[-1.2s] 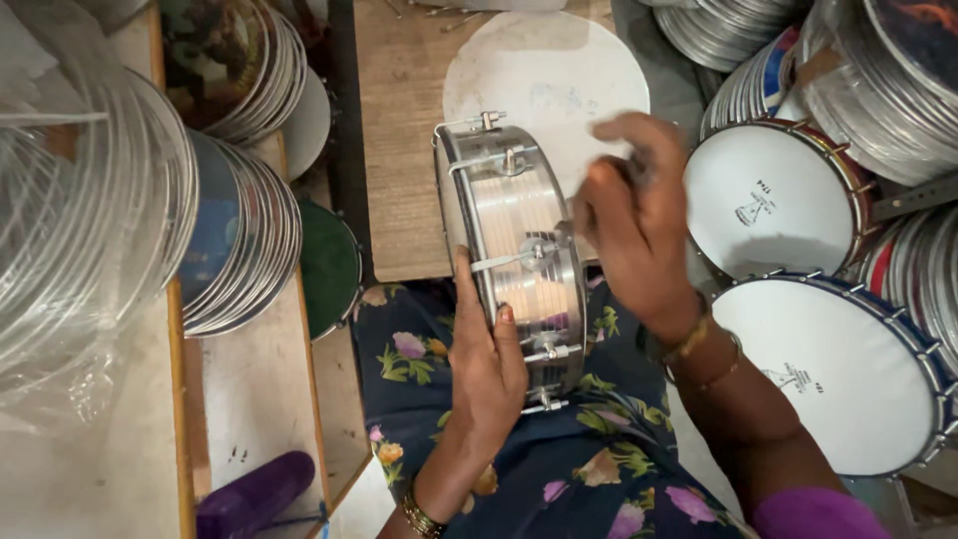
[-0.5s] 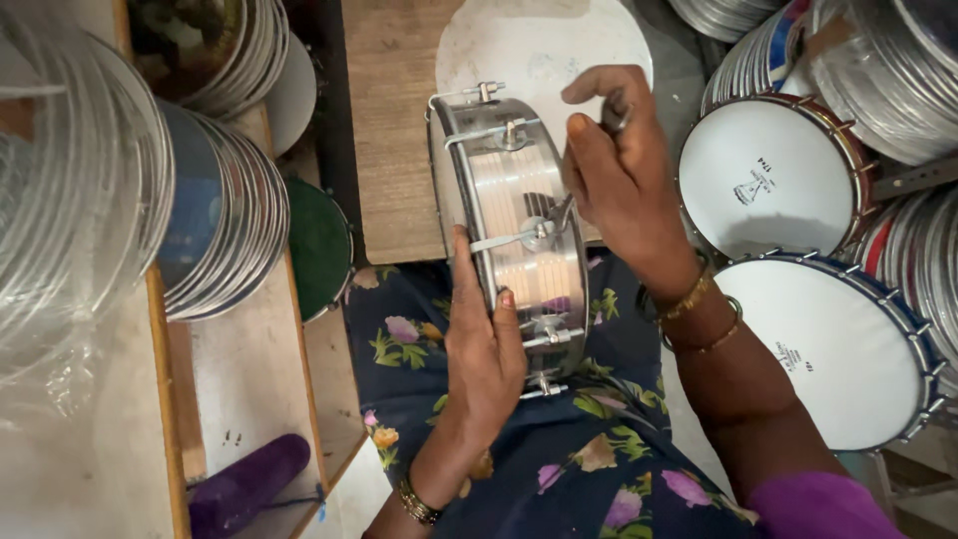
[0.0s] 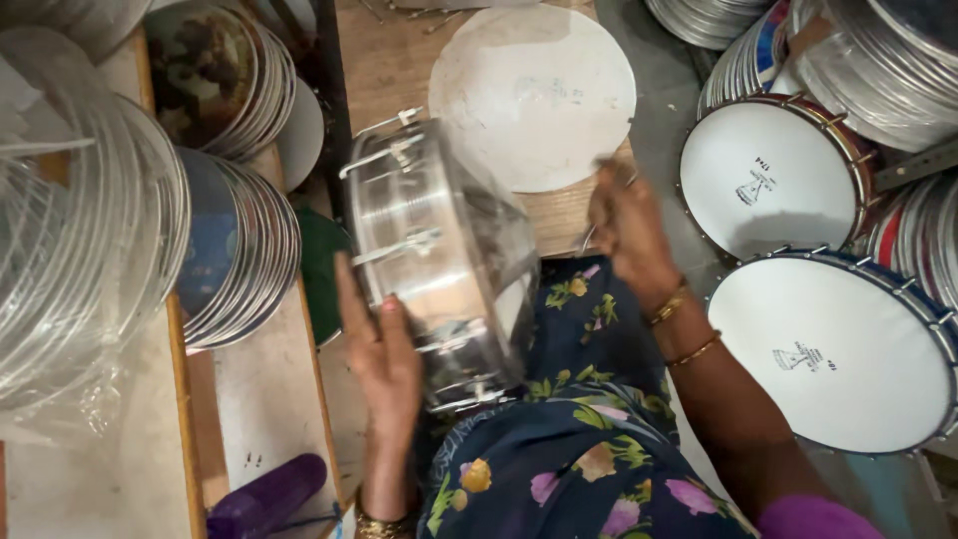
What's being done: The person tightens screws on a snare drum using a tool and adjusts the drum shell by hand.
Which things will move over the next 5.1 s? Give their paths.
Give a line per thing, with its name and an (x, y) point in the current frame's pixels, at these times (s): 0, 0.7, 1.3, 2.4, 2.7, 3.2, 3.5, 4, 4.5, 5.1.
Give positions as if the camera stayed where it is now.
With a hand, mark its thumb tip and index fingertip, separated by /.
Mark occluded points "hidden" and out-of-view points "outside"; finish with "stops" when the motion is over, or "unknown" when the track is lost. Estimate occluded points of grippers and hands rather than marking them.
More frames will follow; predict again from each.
shiny steel snare drum: (442, 262) (404, 296) (451, 240) (485, 235) (487, 228) (485, 231) (482, 237) (489, 236) (501, 240) (514, 252)
metal drum tuning wrench: (605, 214) (526, 326) hidden (574, 270) (528, 286) (528, 229) (547, 258) (563, 244) (582, 270) (585, 213)
left hand: (387, 301)/(340, 257) (293, 277)/(292, 265) (373, 300)/(347, 259) (459, 293)/(427, 269) (470, 293)/(436, 270) (470, 296)/(436, 270) (465, 293)/(430, 266) (489, 310)/(448, 268) (492, 260)/(438, 202) (507, 246)/(474, 192)
right hand: (602, 176)/(595, 168) (517, 278)/(523, 320) (537, 211)/(526, 230) (591, 257)/(605, 235) (541, 306)/(532, 310) (512, 219)/(506, 190) (545, 247)/(551, 219) (567, 234)/(569, 215) (575, 267)/(575, 247) (591, 200)/(602, 182)

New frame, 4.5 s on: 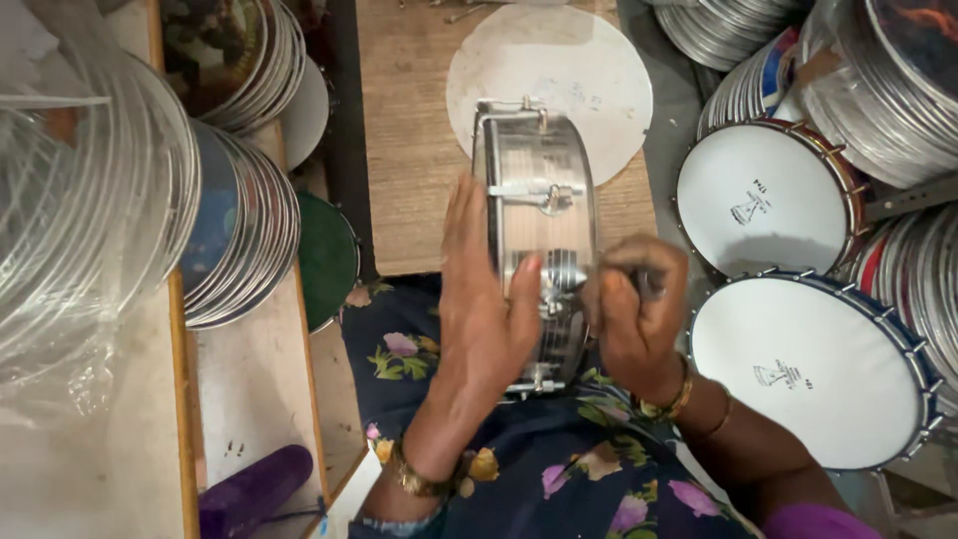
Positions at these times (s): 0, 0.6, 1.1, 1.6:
metal drum tuning wrench: (617, 280) (623, 221) (624, 226) (615, 162)
left hand: (523, 262)/(472, 197) (536, 249)/(507, 190) stops
right hand: (609, 276)/(612, 255) (631, 208)/(647, 191) (652, 211)/(662, 204) (617, 103)/(616, 102)

